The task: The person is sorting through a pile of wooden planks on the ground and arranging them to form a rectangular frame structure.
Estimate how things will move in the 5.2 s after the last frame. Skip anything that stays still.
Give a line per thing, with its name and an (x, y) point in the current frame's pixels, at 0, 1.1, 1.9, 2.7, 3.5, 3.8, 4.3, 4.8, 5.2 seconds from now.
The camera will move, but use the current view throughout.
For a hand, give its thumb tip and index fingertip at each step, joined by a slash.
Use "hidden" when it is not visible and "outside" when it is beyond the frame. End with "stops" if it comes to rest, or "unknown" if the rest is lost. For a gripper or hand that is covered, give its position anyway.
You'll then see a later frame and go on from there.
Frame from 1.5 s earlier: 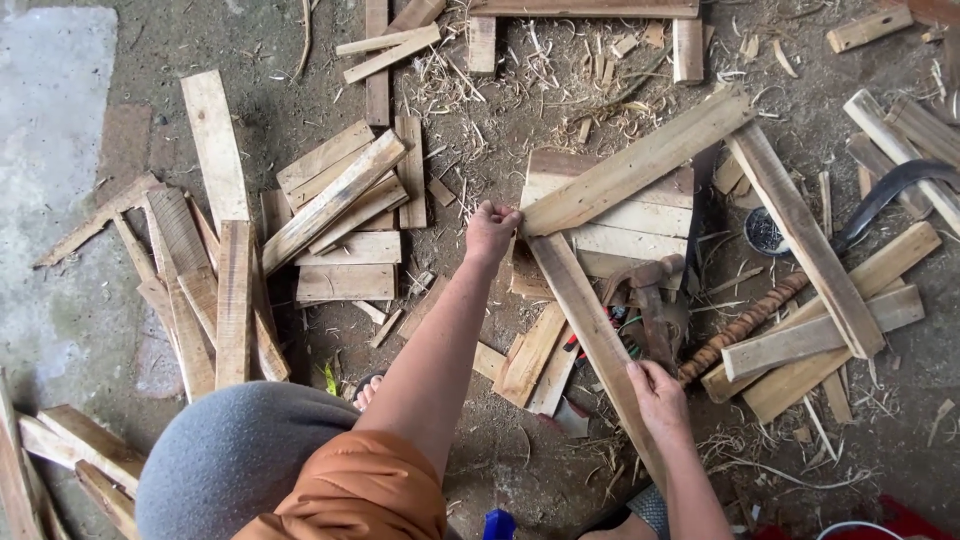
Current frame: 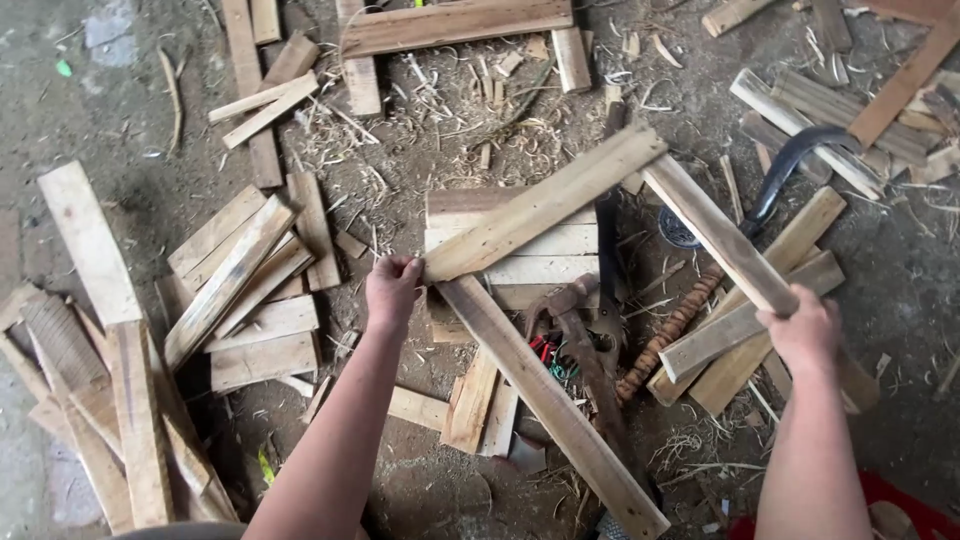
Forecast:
L-shaped frame of two joined planks: (567, 193) (553, 183) (541, 180) (535, 189) (543, 180) (553, 160) (549, 173) (550, 177) (543, 189)
long wooden plank: (550, 405) (550, 405) (550, 405) (550, 405) (550, 405) (550, 405) (550, 405) (550, 405) (521, 383)
short pale wooden plank: (750, 316) (750, 316) (751, 314) (642, 319) (615, 217) (615, 199) (586, 222) (597, 247) (597, 247)
right hand: (764, 315)/(784, 291) (743, 284)/(782, 268) (669, 370)/(717, 352) (635, 392)/(676, 378) (623, 292)/(661, 255) (628, 292)/(668, 253) (624, 294)/(654, 256) (532, 347)/(551, 311) (496, 395)/(521, 349)

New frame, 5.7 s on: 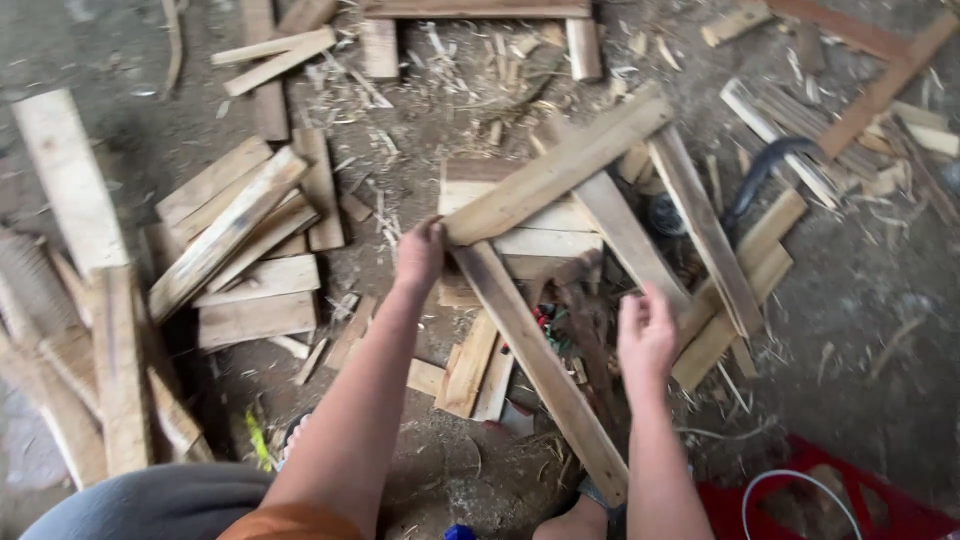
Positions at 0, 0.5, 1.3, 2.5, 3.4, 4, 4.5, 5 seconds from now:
L-shaped frame of two joined planks: (579, 156) (585, 151) (585, 151) (584, 164) (576, 140) (566, 134) (564, 143) (595, 180)
short pale wooden plank: (615, 220) (615, 220) (615, 220) (615, 220) (615, 220) (615, 220) (600, 217) (613, 260)
right hand: (625, 300)/(637, 289) (722, 292)/(747, 280) (751, 276)/(774, 257) (750, 297)/(778, 280) (755, 245)/(788, 226) (738, 212)/(764, 197) (617, 253)/(628, 255) (645, 304)/(649, 317)

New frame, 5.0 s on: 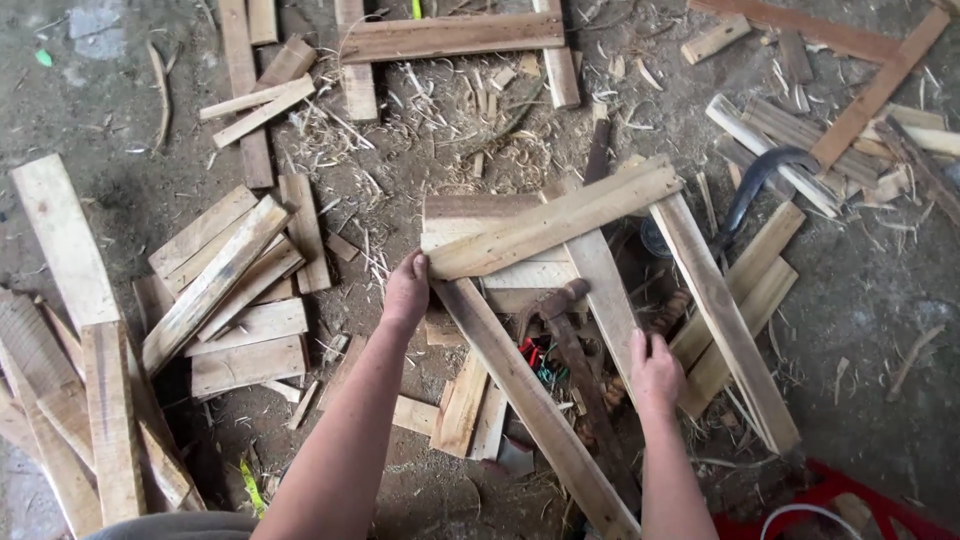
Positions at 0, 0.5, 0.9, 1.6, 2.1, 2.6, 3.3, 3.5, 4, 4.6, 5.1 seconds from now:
L-shaped frame of two joined planks: (579, 213) (577, 214) (571, 212) (570, 206) (571, 214) (575, 207) (508, 202) (503, 201) (504, 207) (507, 203) (513, 208)
long wooden plank: (538, 413) (538, 413) (538, 413) (538, 413) (538, 413) (538, 413) (538, 413) (538, 413) (471, 391) (448, 416) (436, 431)
short pale wooden plank: (603, 289) (600, 290) (600, 290) (600, 290) (600, 290) (610, 288) (543, 284) (533, 290) stops
left hand: (423, 259)/(428, 252) (422, 258)/(423, 252) (420, 258)/(422, 251) (415, 254)/(417, 246) (416, 257)/(426, 257) (427, 251)/(436, 260) (357, 257)/(372, 266) (347, 261)/(364, 260) (353, 263)/(354, 261) (353, 262)/(355, 265) (365, 263)/(363, 272)
right hand: (638, 333)/(644, 344) (664, 346)/(663, 356) (721, 369)/(699, 371) (580, 394)/(586, 395) (643, 348)/(644, 354) (604, 235)/(613, 253) (531, 241)/(538, 252) (518, 269)/(542, 244) (491, 409)/(501, 404) (455, 440)/(458, 433) (445, 433)/(445, 432)

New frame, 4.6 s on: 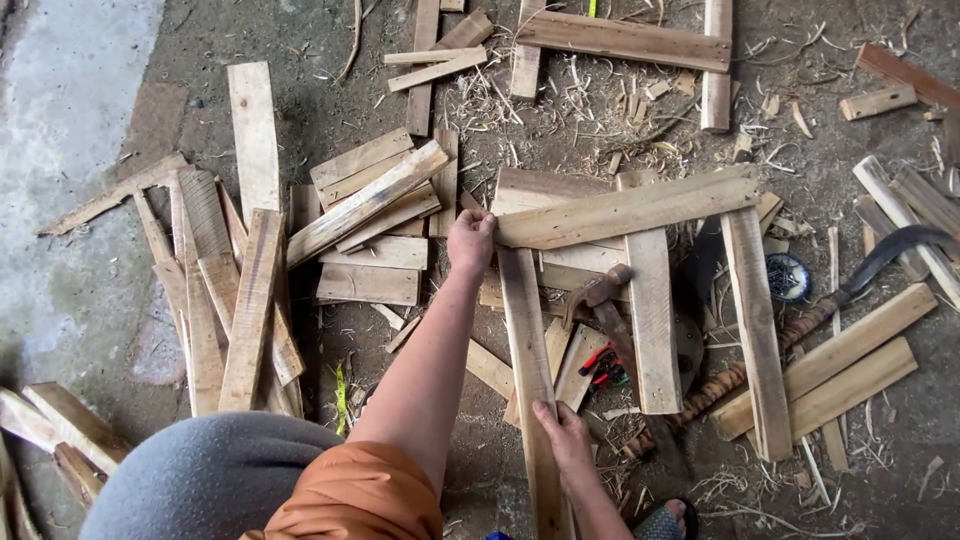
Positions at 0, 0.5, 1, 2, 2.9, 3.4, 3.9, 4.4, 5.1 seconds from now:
L-shaped frame of two joined planks: (653, 206) (659, 211) (655, 212) (653, 210) (657, 213) (655, 214) (663, 225) (651, 216) (675, 200)
short pale wooden plank: (651, 294) (651, 294) (651, 294) (650, 289) (666, 294) (659, 284) (660, 302) (664, 285) (710, 293)
right hand: (535, 406)/(533, 404) (525, 397)/(522, 398) (532, 392)/(530, 379) (631, 369)/(680, 356) (654, 375)/(697, 367) (648, 365)/(698, 346) (636, 376)/(686, 368) (664, 363)/(715, 348) (710, 351)/(777, 318)

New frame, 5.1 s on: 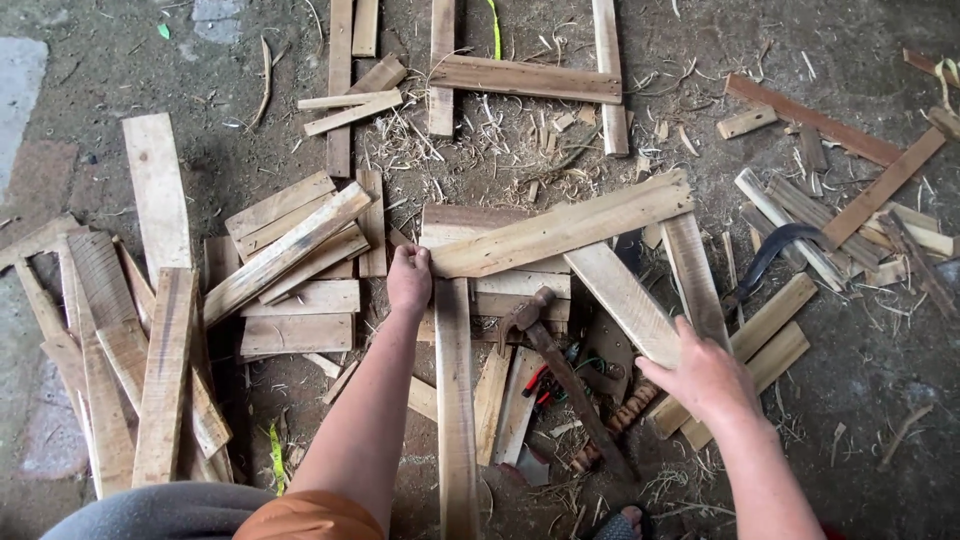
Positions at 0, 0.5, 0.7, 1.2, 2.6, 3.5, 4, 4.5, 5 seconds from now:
L-shaped frame of two joined planks: (585, 222) (573, 217) (570, 218) (573, 244) (561, 234) (560, 225) (559, 230) (575, 232) (583, 239)
long wooden plank: (456, 409) (456, 409) (456, 409) (456, 409) (456, 409) (436, 400) (423, 363) (425, 366) (427, 356)
short pale wooden plank: (626, 303) (622, 310) (611, 317) (588, 349) (599, 350) stops
left hand: (424, 251)/(423, 253) (423, 246)/(423, 248) (423, 247)/(424, 251) (423, 242)/(424, 246) (408, 322)/(400, 328) (427, 360)/(428, 363) (418, 356)/(423, 354) (419, 360)/(411, 349) (422, 358)/(411, 346)
right hand: (633, 356)/(681, 318) (637, 374)/(686, 341) (628, 388)/(676, 353) (582, 430)/(631, 399) (674, 382)/(689, 374) (617, 406)/(645, 406) (614, 417)/(628, 423) (581, 418)/(598, 422) (568, 423)/(596, 417)

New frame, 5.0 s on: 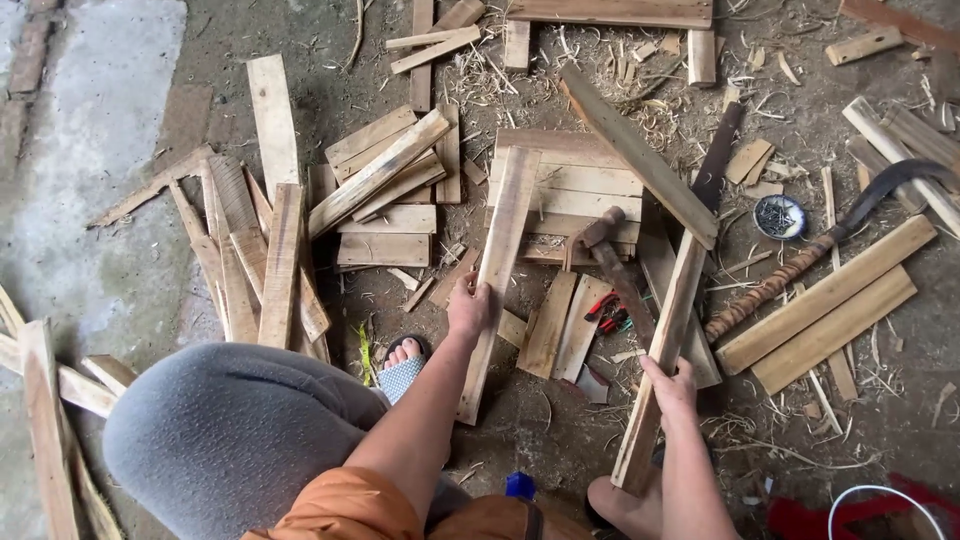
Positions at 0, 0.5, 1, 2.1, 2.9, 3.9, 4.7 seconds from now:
L-shaped frame of two joined planks: (657, 175) (647, 177) (647, 178) (661, 145) (620, 199) (633, 197) (650, 183)
long wooden plank: (494, 282) (486, 285) (486, 285) (487, 286) (480, 325) (489, 297) (517, 281)
left hand: (490, 287)/(481, 277) (474, 274)/(451, 258) (478, 272)/(453, 253) (476, 273)/(474, 283) (486, 272)/(483, 292) (483, 273)/(484, 299) unknown
right hand: (626, 357)/(659, 359) (632, 360)/(657, 364) (630, 351)/(655, 357) (691, 363)/(723, 345) (665, 373)/(706, 364) (650, 380)/(670, 381) (666, 360)/(687, 371)

